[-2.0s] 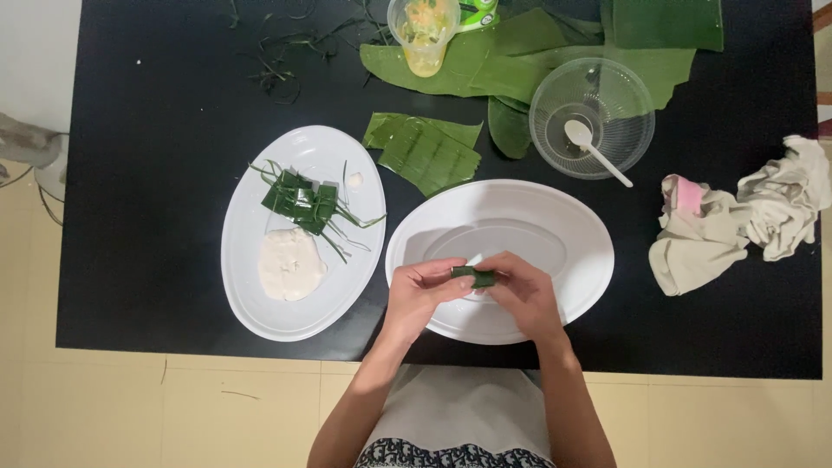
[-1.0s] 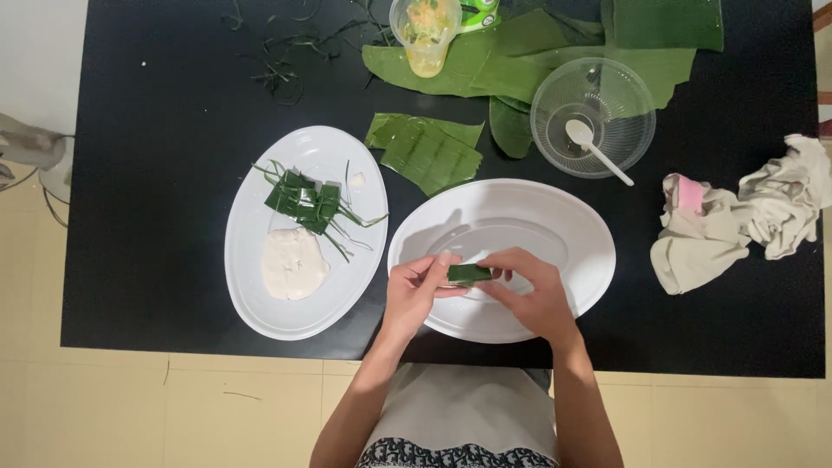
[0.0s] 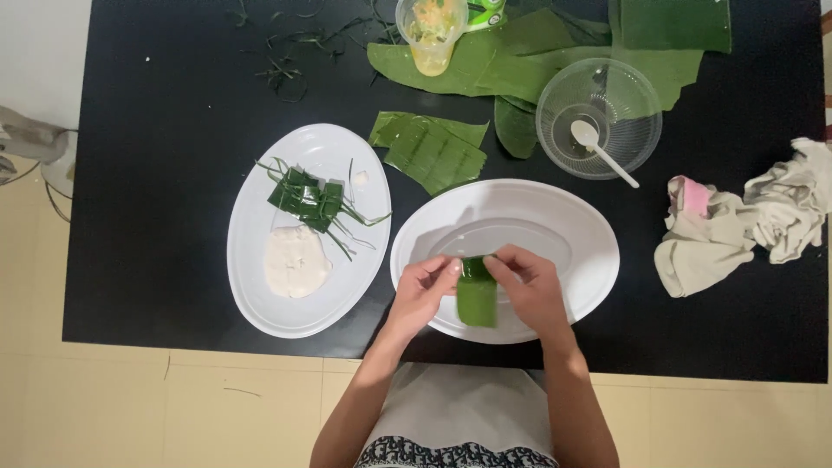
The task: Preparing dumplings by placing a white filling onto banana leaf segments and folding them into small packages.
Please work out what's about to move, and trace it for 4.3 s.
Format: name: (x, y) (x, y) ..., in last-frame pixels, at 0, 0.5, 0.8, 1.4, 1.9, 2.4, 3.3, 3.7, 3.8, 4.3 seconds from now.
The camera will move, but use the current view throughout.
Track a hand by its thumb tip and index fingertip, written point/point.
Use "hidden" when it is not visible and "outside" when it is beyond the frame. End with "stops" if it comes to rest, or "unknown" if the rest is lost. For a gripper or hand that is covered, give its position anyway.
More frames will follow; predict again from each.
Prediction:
small banana leaf strip: (476, 289) (469, 290) (471, 290) (462, 286) (462, 275) (455, 248) (451, 254) (443, 245) stops
left hand: (459, 266)/(467, 266) (459, 260)/(465, 253) (469, 271)/(473, 262) (452, 254)/(467, 245) (446, 247)/(458, 236) (443, 230)/(453, 221) (440, 224)/(456, 205) (433, 208)/(462, 203) (426, 206)/(461, 200) (427, 204)/(463, 198)
right hand: (488, 258)/(486, 271) (472, 277)/(472, 262) (489, 247)/(487, 269) (470, 271)/(471, 245) (486, 310)/(462, 253) (469, 340)/(439, 290) (465, 321)/(444, 246) (453, 317)/(432, 238) (453, 333)/(426, 251) (453, 340)/(426, 261)

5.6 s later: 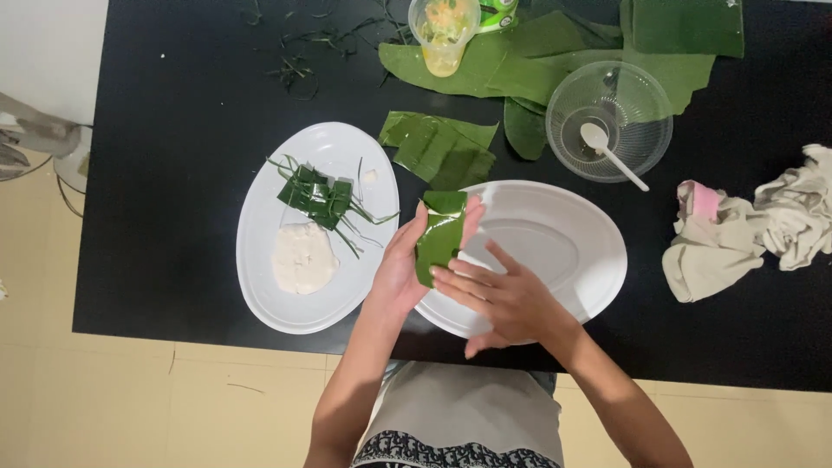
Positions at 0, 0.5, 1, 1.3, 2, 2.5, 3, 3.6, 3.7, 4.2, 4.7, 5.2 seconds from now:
small banana leaf strip: (441, 238) (460, 239) (468, 268) (475, 266) (481, 274) (481, 282) (470, 291) (476, 279) (476, 279) (468, 276) (454, 270) (461, 274)
small piece of white dough filling: hidden hidden hidden (466, 244) (486, 246) (492, 254) (484, 257) (495, 243) (492, 240) (506, 233) (497, 230) (497, 230)
left hand: (427, 205)/(466, 199) (444, 205)/(487, 212) (468, 249)/(486, 238) (472, 267)/(488, 261) (482, 284)/(506, 278) (486, 281)/(500, 270) (465, 278)/(480, 271) (481, 281)/(500, 257) (479, 280)/(496, 257) (471, 271)/(487, 251) (446, 267)/(454, 237) (458, 255)/(473, 247)
right hand: (467, 365)/(433, 283) (467, 364)/(437, 284) (472, 254)/(473, 231) (478, 243)/(475, 243) (493, 239)/(492, 242) (488, 232)/(485, 238) (466, 277)/(470, 246) (510, 236)/(496, 235) (499, 246)/(495, 233) (505, 225)/(503, 220) (516, 223)/(508, 220) (471, 261)/(502, 219)

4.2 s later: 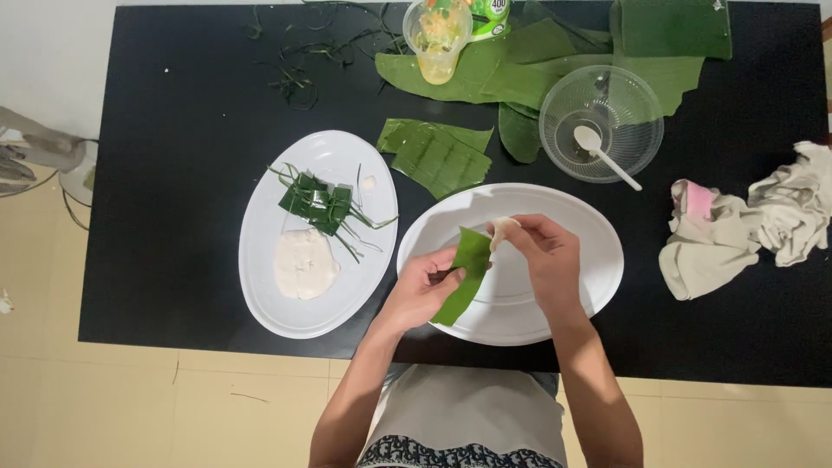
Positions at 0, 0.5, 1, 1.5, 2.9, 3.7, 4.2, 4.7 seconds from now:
small banana leaf strip: (465, 274) (453, 270) (459, 273) (447, 257) (450, 236) (456, 239) (465, 243) (463, 237)
small piece of white dough filling: (502, 231) (494, 230) (493, 229) (526, 223) (475, 253) (478, 256) (482, 265) (485, 256)
left hand: (469, 269)/(484, 250) (445, 266)/(452, 237) (456, 255)/(471, 247) (432, 229)/(450, 214) (461, 248)/(462, 205) (470, 267)/(465, 209) (476, 254)/(484, 217) (458, 241)/(478, 211)
right hand: (501, 223)/(499, 219) (513, 222)/(504, 220) (469, 260)/(498, 219) (520, 230)/(530, 217) (488, 320)/(462, 261) (533, 275)/(507, 256) (492, 254)/(500, 244) (502, 245)/(490, 258)

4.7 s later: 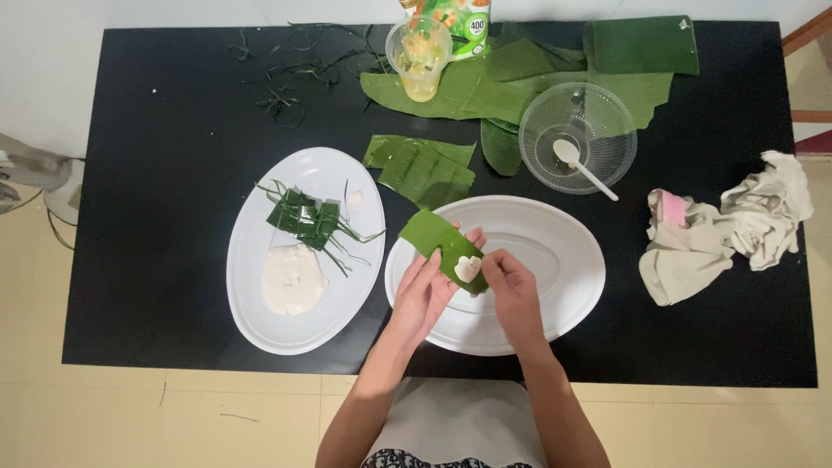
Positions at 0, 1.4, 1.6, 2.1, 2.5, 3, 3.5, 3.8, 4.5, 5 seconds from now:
small banana leaf strip: (446, 250) (442, 253) (442, 255) (446, 260) (450, 260) (449, 259) (444, 257) (440, 248) (426, 245) (428, 260)
small piece of white dough filling: (467, 268) (456, 272) (454, 274) (459, 289) (464, 291) (460, 291) (456, 286) (453, 267) (443, 271) (436, 283)
left hand: (440, 254)/(459, 225) (436, 248)/(450, 231) (444, 248)/(451, 231) (454, 254)/(463, 238) (455, 254)/(464, 236) (450, 253)/(460, 236) (443, 251)/(449, 231) (422, 242)/(443, 225) (421, 250)/(440, 235) (419, 245)/(432, 245)
right hand: (484, 257)/(474, 269) (470, 279)/(459, 272) (463, 292)/(478, 255) (458, 303)/(453, 276) (454, 309)/(452, 282) (453, 314)/(452, 280) (494, 290)/(496, 257) (609, 201)/(633, 194) (468, 274)/(465, 260) (444, 298)/(440, 265)

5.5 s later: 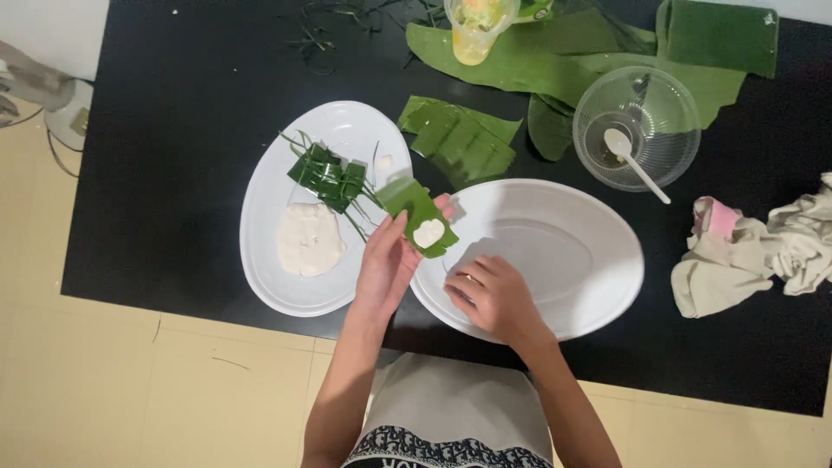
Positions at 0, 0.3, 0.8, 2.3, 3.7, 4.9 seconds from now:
small banana leaf strip: (417, 217) (426, 224) (454, 235) (472, 246) (491, 262) (492, 268)
small piece of white dough filling: (429, 233) (437, 244) (459, 258) (475, 263) (492, 268) (493, 275)
left hand: (406, 213)/(428, 191) (414, 221)/(439, 199) (446, 230)/(466, 213) (478, 259)/(485, 226) (482, 241)/(508, 252) (484, 248)/(514, 259)
right hand: (448, 287)/(449, 285) (464, 273)/(468, 272) (470, 255)/(475, 254) (474, 263)/(489, 247) (488, 346)/(481, 281) (530, 361)/(510, 297)

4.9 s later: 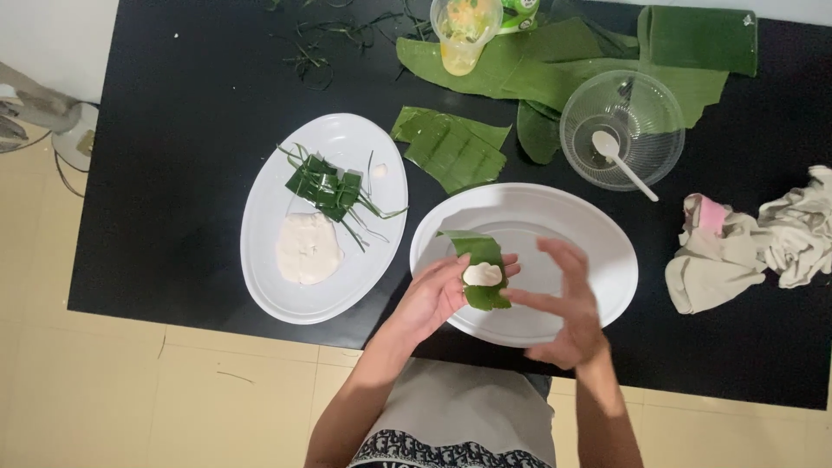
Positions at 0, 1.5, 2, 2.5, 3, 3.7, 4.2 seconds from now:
small banana leaf strip: (481, 268) (497, 269) (488, 267) (488, 264) (490, 252) (498, 245) (503, 244)
left hand: (472, 249)/(501, 259) (516, 303)/(527, 293) (501, 284)/(514, 264) (479, 270)/(499, 259) (456, 248)/(503, 250) (483, 262)/(516, 263) (496, 270)/(515, 262)
right hand: (521, 358)/(501, 296) (493, 285)/(512, 238) (507, 294)/(522, 270) (496, 286)/(495, 291) (491, 289)/(490, 287) (499, 266)/(519, 244) (509, 276)/(520, 271)

